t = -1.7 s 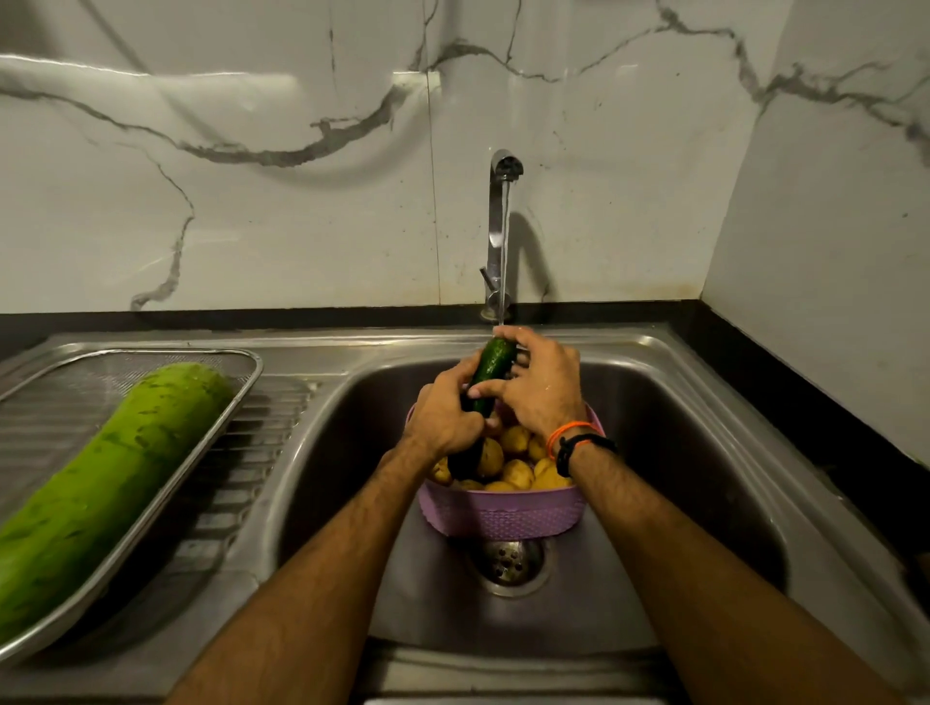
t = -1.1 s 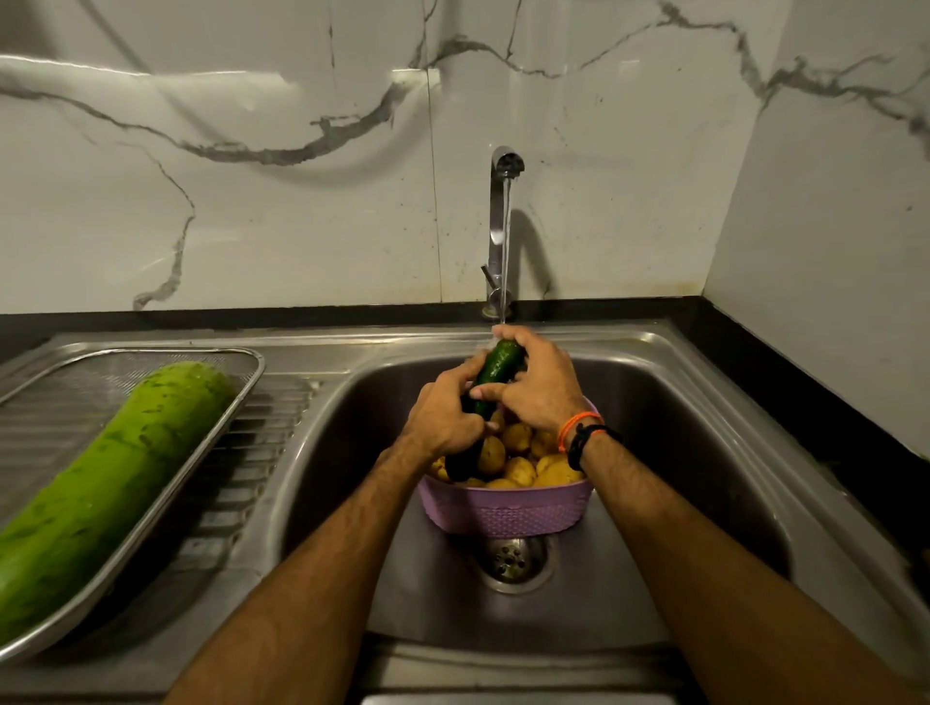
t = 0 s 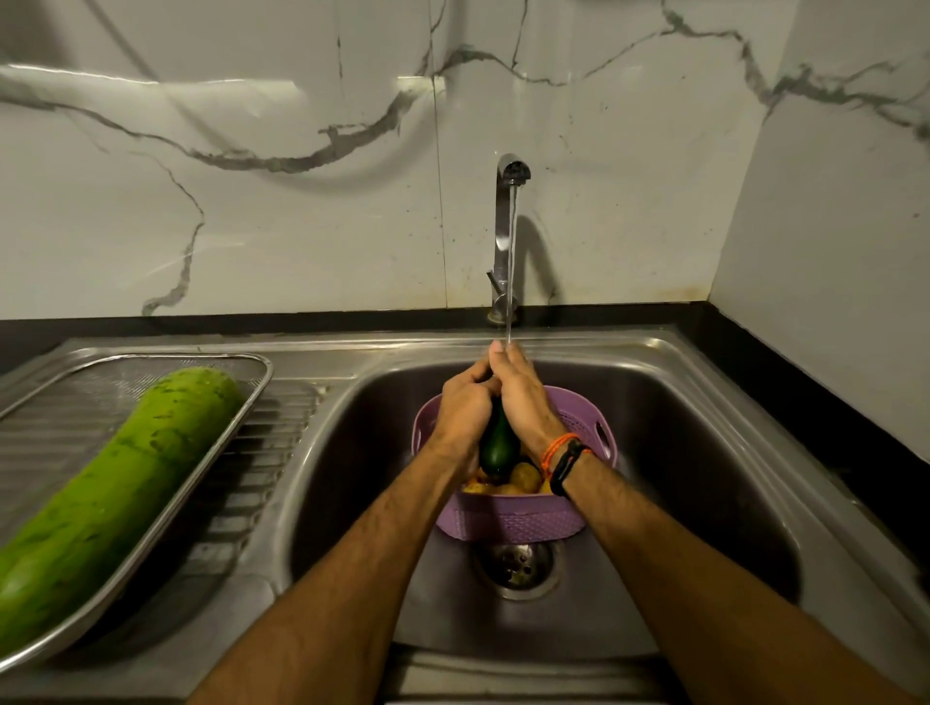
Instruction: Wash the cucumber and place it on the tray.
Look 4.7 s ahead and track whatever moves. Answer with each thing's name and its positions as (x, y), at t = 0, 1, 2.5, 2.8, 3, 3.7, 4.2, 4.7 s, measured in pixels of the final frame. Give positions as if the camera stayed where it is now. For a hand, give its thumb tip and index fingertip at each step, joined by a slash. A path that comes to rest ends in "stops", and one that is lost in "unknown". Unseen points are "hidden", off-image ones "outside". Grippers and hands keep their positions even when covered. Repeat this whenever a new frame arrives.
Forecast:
dark green cucumber: (498, 427) (494, 421) (493, 414) (493, 414) (499, 420) (499, 400) (496, 424) (507, 427)
left hand: (501, 383)/(514, 361) (498, 385)/(508, 358) (487, 365)/(497, 370) (493, 373)/(513, 365) (501, 374)/(511, 366) (487, 376)/(512, 374) (450, 358)/(453, 304) unknown
right hand: (492, 344)/(505, 338) (490, 352)/(501, 340) (477, 351)/(498, 342) (478, 349)/(501, 342) (484, 340)/(503, 335) (511, 371)/(513, 345) (475, 345)/(488, 345) (486, 331)/(512, 340)

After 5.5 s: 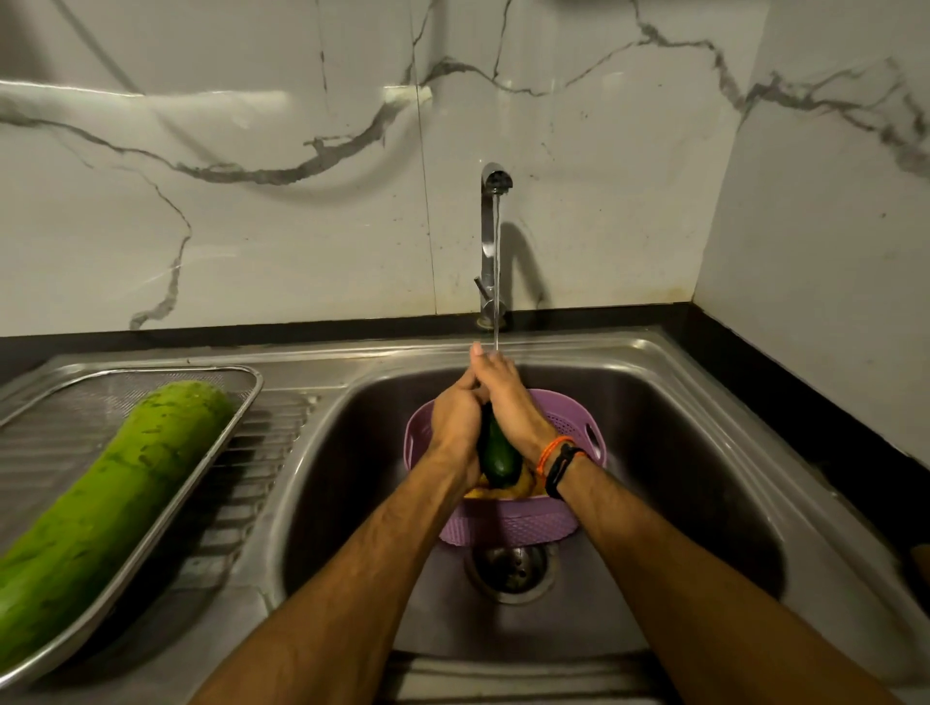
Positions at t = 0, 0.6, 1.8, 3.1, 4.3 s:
dark green cucumber: (494, 433) (491, 409) (486, 428) (487, 431) (520, 371)
left hand: (484, 364)/(499, 368) (468, 389)/(476, 361) (487, 371)/(505, 374) (498, 410)/(492, 365) (457, 414)/(462, 388)
right hand: (468, 340)/(485, 343) (483, 378)/(491, 352) (477, 354)/(497, 343) (501, 371)/(501, 379) (546, 358)/(546, 367)

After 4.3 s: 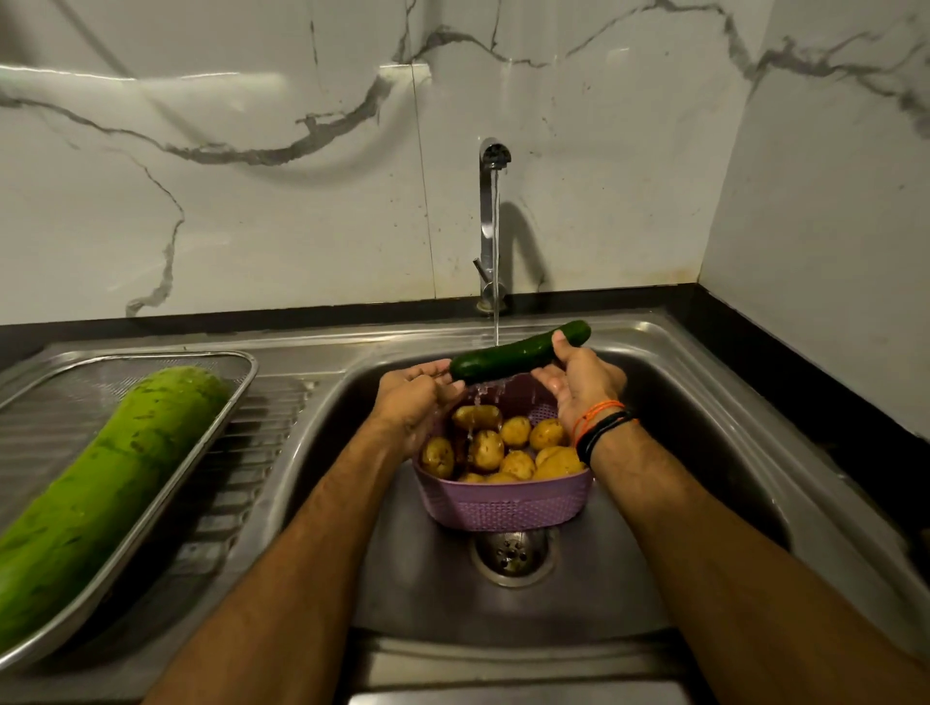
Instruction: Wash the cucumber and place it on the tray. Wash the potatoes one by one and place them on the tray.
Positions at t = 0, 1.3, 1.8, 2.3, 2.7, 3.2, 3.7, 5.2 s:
dark green cucumber: (520, 355) (381, 477) (374, 479) (277, 423) outside (16, 513) (21, 507) hidden
left hand: (457, 399)/(462, 372) (407, 441)/(373, 385) (408, 437)/(380, 401) (337, 401)/(288, 329) (81, 424)/(33, 332) (13, 478)/(61, 469) (106, 393)/(95, 348) (507, 445)/(507, 444)
right hand: (547, 341)/(548, 350) (434, 460)/(443, 462) (429, 496)/(450, 478) (381, 454)/(386, 428) (166, 439)/(174, 394) (99, 434)/(135, 427) (167, 404)/(185, 370) (518, 448)/(526, 436)

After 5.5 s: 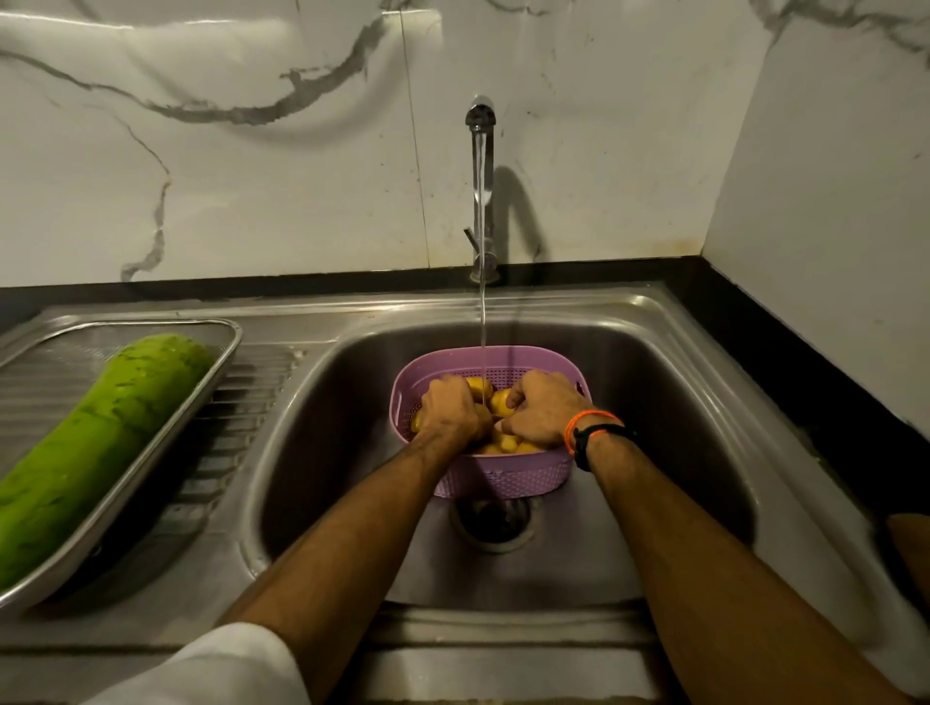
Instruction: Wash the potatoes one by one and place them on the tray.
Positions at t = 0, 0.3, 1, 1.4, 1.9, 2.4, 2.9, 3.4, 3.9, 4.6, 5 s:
yellow potato: (504, 401) (505, 402) (484, 362) (485, 347) stops
left hand: (495, 420)/(490, 416) (487, 403)/(448, 384) (469, 359)/(481, 359) (481, 351)/(489, 328) (485, 351)/(487, 322) (477, 351)/(482, 321) (480, 348)/(491, 320) (464, 349)/(478, 328) (477, 342)/(479, 320) (472, 348)/(479, 323) (463, 342)/(471, 325)
right hand: (504, 422)/(510, 410) (504, 421)/(514, 409) (474, 397)/(477, 336) (480, 378)/(484, 323) (491, 386)/(480, 328) (473, 385)/(476, 311) (479, 377)/(480, 309) (471, 381)/(476, 311) stops

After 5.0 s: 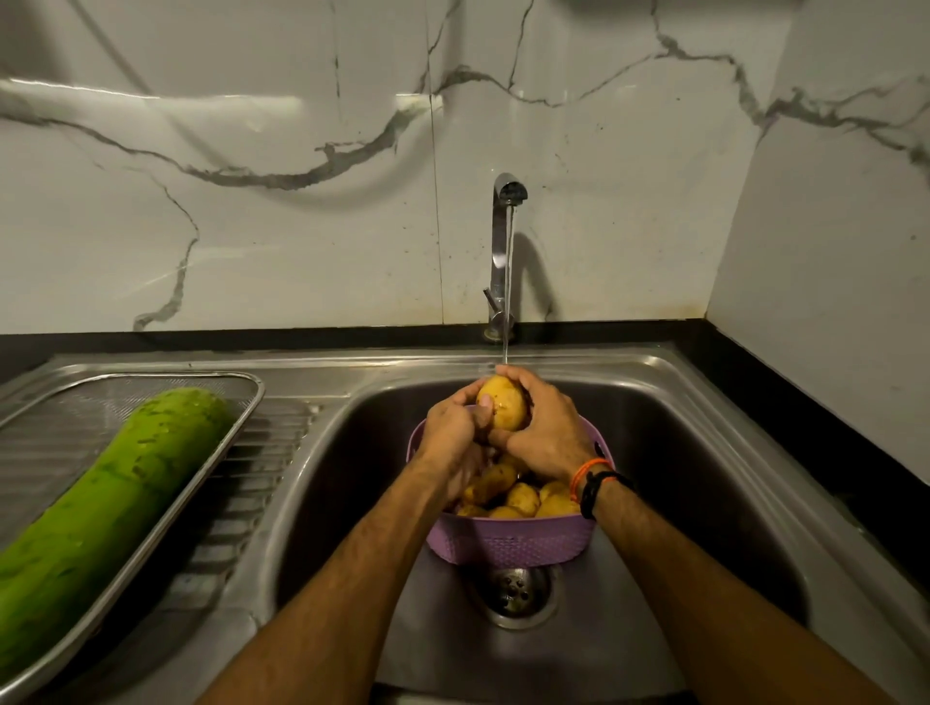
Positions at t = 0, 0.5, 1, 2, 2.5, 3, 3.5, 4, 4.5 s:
left hand: (484, 400)/(491, 383) (511, 395)/(505, 377) (493, 403)/(494, 377) (507, 392)/(516, 378) (490, 393)/(495, 375) (505, 407)/(495, 370) (494, 388)/(491, 372) (508, 395)/(499, 376) (505, 399)/(492, 380)
right hand: (491, 434)/(498, 366) (507, 423)/(507, 361) (494, 423)/(505, 370) (503, 419)/(511, 361) (489, 418)/(503, 360) (503, 425)/(498, 364) (506, 426)/(505, 364) (505, 400)/(499, 371) (501, 418)/(499, 371)

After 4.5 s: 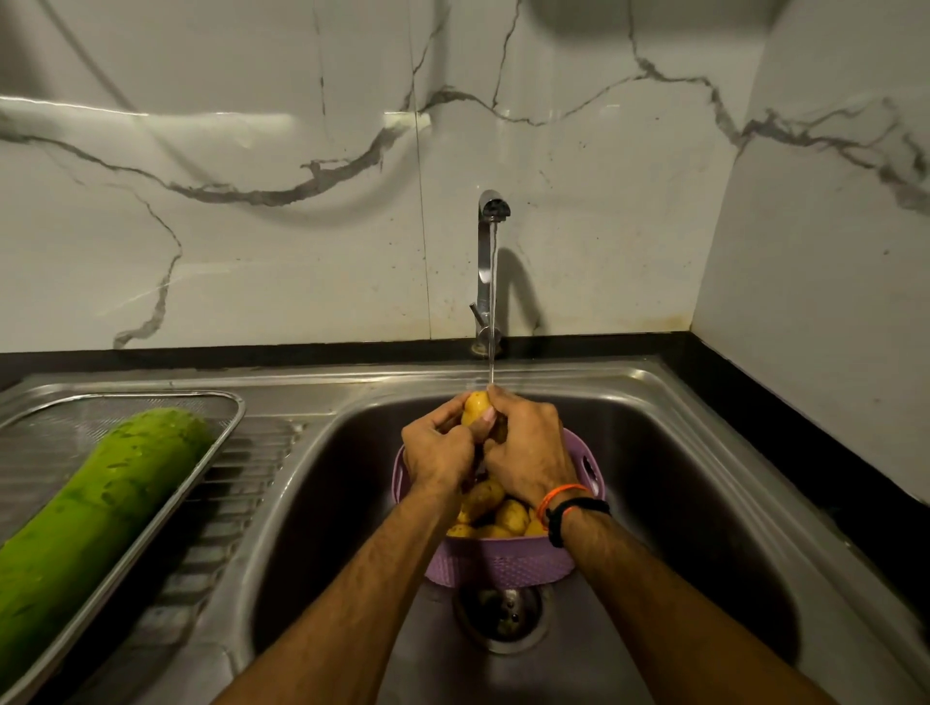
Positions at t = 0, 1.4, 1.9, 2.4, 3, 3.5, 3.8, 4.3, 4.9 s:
left hand: (491, 415)/(479, 395) (465, 409)/(473, 409) (475, 417)/(484, 400) (474, 418)/(483, 397) (473, 419)/(478, 403) (471, 418)/(478, 402) (470, 415)/(475, 398) (474, 400)/(470, 392) (481, 401)/(477, 387)
right hand: (488, 435)/(486, 387) (472, 404)/(488, 376) (485, 402)/(486, 375) (483, 409)/(485, 377) (482, 408)/(484, 379) (485, 405)/(491, 377) (476, 403)/(490, 387) (475, 430)/(479, 378) (474, 438)/(492, 376)

